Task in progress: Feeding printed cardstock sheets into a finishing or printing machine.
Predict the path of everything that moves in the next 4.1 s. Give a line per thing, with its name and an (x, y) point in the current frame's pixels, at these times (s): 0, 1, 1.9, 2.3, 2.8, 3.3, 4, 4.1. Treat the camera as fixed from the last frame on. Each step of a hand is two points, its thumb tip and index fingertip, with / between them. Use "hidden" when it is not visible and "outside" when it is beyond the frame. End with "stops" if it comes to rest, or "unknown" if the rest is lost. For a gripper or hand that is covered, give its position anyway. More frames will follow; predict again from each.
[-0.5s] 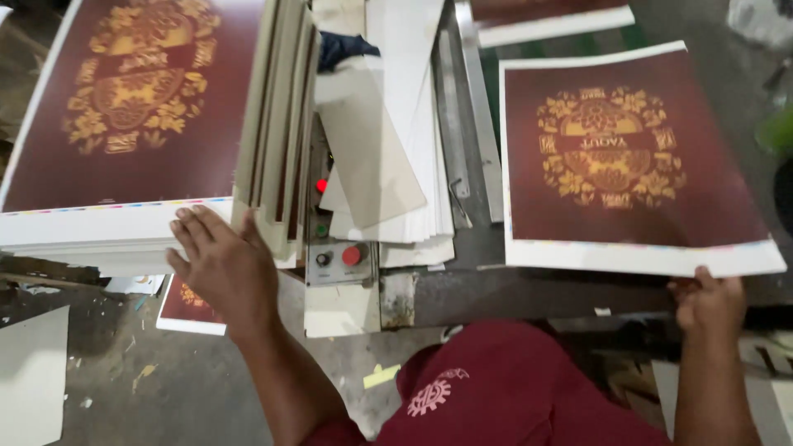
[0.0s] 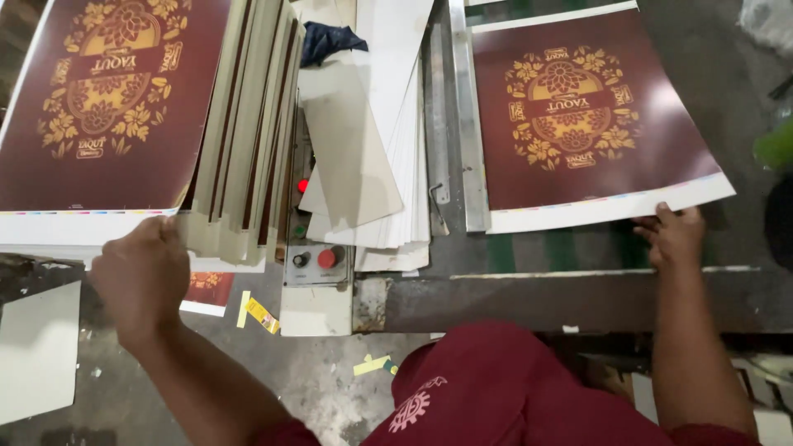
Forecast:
maroon and gold printed sheet: (570, 107) outside outside hidden hidden hidden hidden hidden
maroon and gold printed sheet: (111, 72) (449, 69) (617, 116) (595, 72) (584, 55) hidden hidden hidden
maroon and gold printed sheet: hidden (251, 101) (251, 101) (222, 125) (308, 169) (468, 118) (588, 132) (575, 123)
maroon and gold printed sheet: hidden hidden hidden hidden (69, 233) (69, 233) (124, 84) (128, 87)
left hand: (169, 221)/(163, 242) (522, 175)/(516, 174) (320, 238)/(244, 215) (287, 252)/(282, 256) (487, 220)/(484, 209) (336, 179)/(332, 159) (145, 218)/(136, 230) (113, 217)/(104, 236)
right hand: (659, 202)/(663, 193) (517, 234)/(504, 210) (679, 224)/(686, 214) (647, 155)/(646, 149) (526, 244)/(517, 215) (570, 224)/(569, 218) (642, 238)/(650, 225) (627, 224)/(626, 216)

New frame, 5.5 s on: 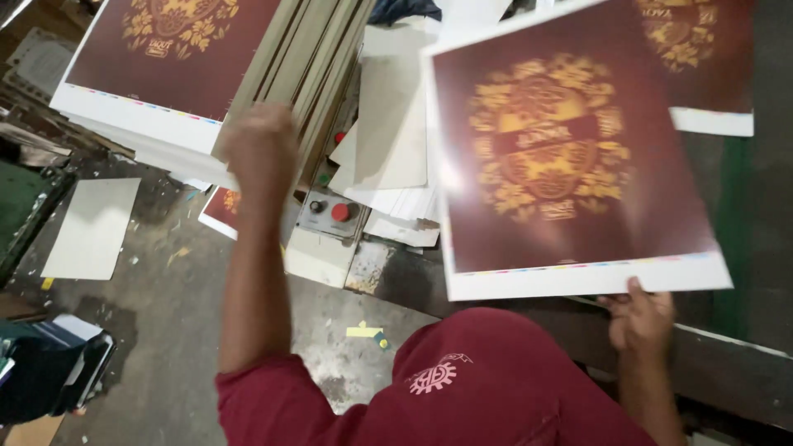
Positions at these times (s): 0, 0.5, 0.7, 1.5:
maroon and gold printed sheet: (546, 136) (644, 171) (671, 178) (677, 77)
maroon and gold printed sheet: (180, 15) (195, 15) (182, 27) (325, 52)
left hand: (290, 122)/(288, 122) (205, 143)/(186, 144) (145, 122)/(149, 133) (413, 181)/(409, 182)
right hand: (633, 280)/(639, 269) (707, 326)/(716, 316) (716, 340)/(728, 329) (665, 236)/(669, 226)

